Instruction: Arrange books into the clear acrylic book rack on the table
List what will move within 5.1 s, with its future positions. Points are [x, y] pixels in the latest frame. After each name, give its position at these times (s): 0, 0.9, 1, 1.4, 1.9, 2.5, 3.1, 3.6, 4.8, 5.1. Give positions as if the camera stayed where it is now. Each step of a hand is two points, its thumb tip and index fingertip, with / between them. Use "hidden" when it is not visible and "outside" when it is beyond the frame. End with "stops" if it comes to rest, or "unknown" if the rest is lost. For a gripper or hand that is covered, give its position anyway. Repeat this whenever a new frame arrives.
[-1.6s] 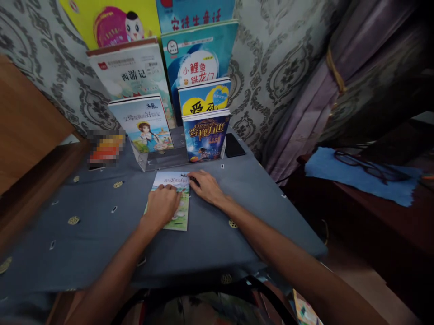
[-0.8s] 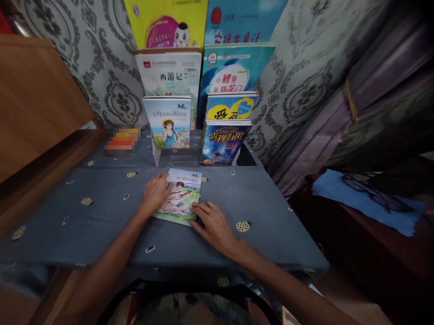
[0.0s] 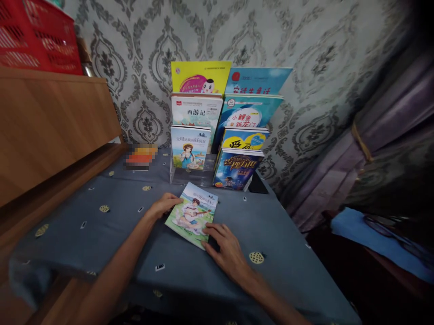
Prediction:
pale blue and green book with boy playing guitar: [193, 215] [194, 187] [191, 188] [192, 190] [191, 188] [186, 173] [190, 155] [193, 147] stops
right hand: [205, 241]/[201, 233] [208, 195]/[204, 191] [207, 195]/[204, 191] [208, 203]/[204, 203] [207, 198]/[202, 196] [204, 176]/[201, 171] [209, 155]/[205, 148] [207, 150]/[205, 149] [209, 151]/[206, 142] [208, 151]/[205, 141]

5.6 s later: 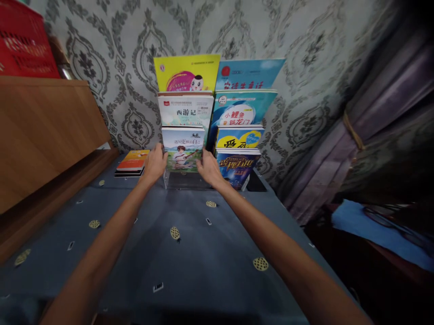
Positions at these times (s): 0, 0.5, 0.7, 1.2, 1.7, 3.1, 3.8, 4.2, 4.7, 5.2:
left hand: [166, 153]/[165, 149] [169, 140]/[171, 126] [168, 142]/[167, 124] [165, 144]/[166, 140] [165, 145]/[165, 138] unknown
right hand: [198, 160]/[196, 148] [194, 145]/[200, 122] [195, 148]/[204, 125] [195, 159]/[198, 150] [195, 160]/[198, 149] [190, 207]/[181, 205] stops

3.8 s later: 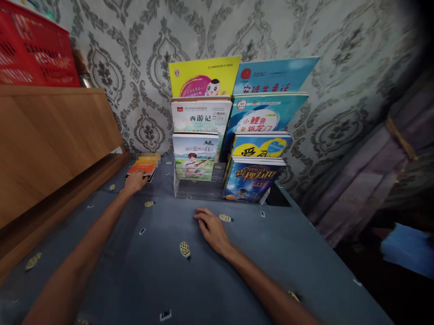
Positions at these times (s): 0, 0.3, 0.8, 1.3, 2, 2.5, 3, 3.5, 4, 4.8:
orange and yellow paperback book: [144, 166] [145, 164] [145, 164] [145, 170] [144, 186] [146, 185] [146, 187] [143, 201] [144, 220] [189, 261]
left hand: [148, 178]/[147, 178] [154, 175]/[146, 171] [148, 170]/[148, 170] [148, 180]/[148, 180] [156, 188]/[151, 188] [151, 176]/[149, 173] [156, 176]/[155, 171] [155, 187]/[154, 181] [157, 200]/[157, 192] [189, 229]/[186, 221]

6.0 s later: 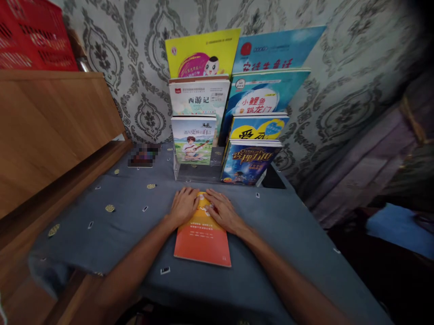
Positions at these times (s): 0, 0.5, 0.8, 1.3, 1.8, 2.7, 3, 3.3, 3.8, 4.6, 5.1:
left hand: [199, 197]/[200, 192] [191, 195]/[196, 191] [191, 195]/[195, 191] [191, 194]/[194, 192] [188, 192]/[190, 191] [158, 172]/[158, 170] [189, 198]/[195, 195] [190, 203]/[197, 197] [191, 204]/[197, 197] [199, 206]/[205, 199] [197, 230]/[204, 219]
right hand: [206, 206]/[201, 195] [217, 196]/[213, 190] [217, 197]/[212, 191] [218, 197]/[212, 191] [204, 211]/[196, 205] [205, 207]/[197, 198] [205, 208]/[196, 198] [206, 209]/[203, 196] [216, 207]/[210, 198] stops

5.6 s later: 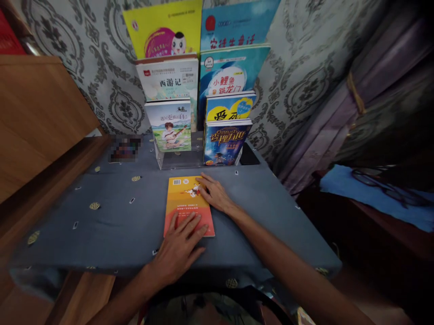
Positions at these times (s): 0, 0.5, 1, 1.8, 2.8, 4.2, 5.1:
orange and yellow paperback book: [189, 206] [186, 221] [188, 231] [173, 188] [179, 204] [180, 204] [171, 199]
left hand: [202, 246]/[208, 228] [200, 288]/[200, 237] [177, 271]/[185, 246] [136, 174]/[145, 176] [199, 172]/[191, 178] [189, 185]/[191, 175] [194, 223]/[187, 228]
right hand: [200, 188]/[195, 179] [206, 202]/[202, 192] [224, 231]/[216, 217] [199, 181]/[196, 176] [193, 226]/[204, 232] [198, 174]/[191, 169] [200, 175]/[192, 174]

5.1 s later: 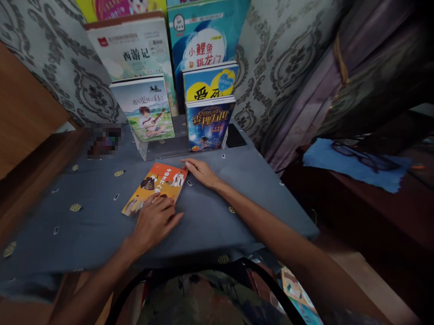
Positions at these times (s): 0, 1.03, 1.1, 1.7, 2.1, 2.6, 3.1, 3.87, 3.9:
orange and yellow paperback book: [156, 190] [150, 191] [150, 192] [150, 191] [150, 192] [151, 195] [150, 189] [149, 180] [149, 180]
left hand: [181, 212]/[176, 217] [176, 183]/[171, 182] [175, 183]/[171, 183] [170, 184]/[169, 185] [176, 186]/[172, 183] [151, 200]/[155, 193] [141, 215]/[150, 194] [152, 204]/[152, 190] [152, 204]/[152, 190]
right hand: [184, 162]/[177, 162] [185, 165]/[180, 170] [185, 165]/[180, 170] [187, 162]/[179, 166] [189, 161]/[180, 163] [181, 172]/[177, 177] [170, 166]/[163, 163] [167, 174]/[159, 171] [166, 175]/[159, 172]

